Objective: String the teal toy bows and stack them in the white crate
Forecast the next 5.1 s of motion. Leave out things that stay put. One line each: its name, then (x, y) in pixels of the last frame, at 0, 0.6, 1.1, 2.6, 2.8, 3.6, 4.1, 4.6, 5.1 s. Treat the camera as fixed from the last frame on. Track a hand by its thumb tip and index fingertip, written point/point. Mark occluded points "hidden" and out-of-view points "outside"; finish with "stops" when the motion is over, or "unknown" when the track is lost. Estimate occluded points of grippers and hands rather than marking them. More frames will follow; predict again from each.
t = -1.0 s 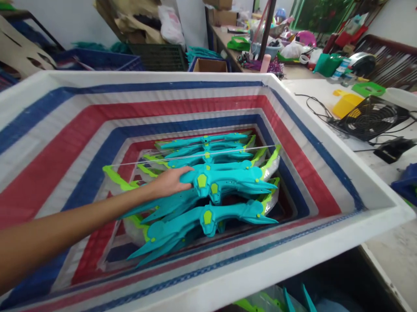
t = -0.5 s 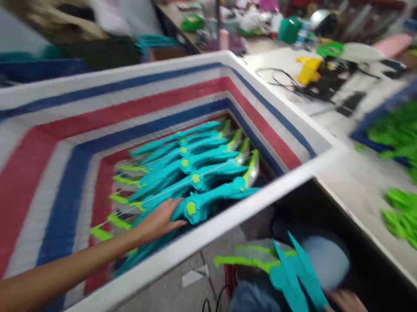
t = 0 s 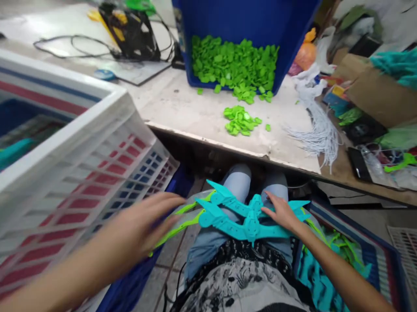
teal toy bow with green tips: (255, 207) (258, 187) (258, 184) (260, 185) (260, 185) (261, 183) (261, 182) (263, 182) (261, 186)
teal toy bow with green tips: (251, 229) (260, 228) (257, 220) (255, 228) (255, 228) (253, 228) stops
small green plastic cap: (268, 127) (268, 127) hidden (263, 183) (262, 183) (262, 180) (261, 178) (262, 181) (262, 185)
small green plastic cap: hidden hidden hidden hidden hidden (255, 142) (277, 150) (279, 156) (261, 227)
left hand: (206, 213)/(213, 203) (264, 188)/(261, 176) (257, 227)/(257, 211) (269, 179)/(266, 178) (265, 180)/(265, 178) (260, 215)/(260, 203) (255, 185)/(263, 178) (261, 184)/(266, 178) (258, 216)/(256, 218)
right hand: (261, 206)/(260, 192) (267, 192)/(263, 192) (267, 132)/(264, 133) (261, 184)/(262, 179) (259, 186)/(262, 174) (258, 138)/(256, 141) (275, 151)/(272, 146) (279, 158)/(275, 154) (263, 233)/(259, 227)

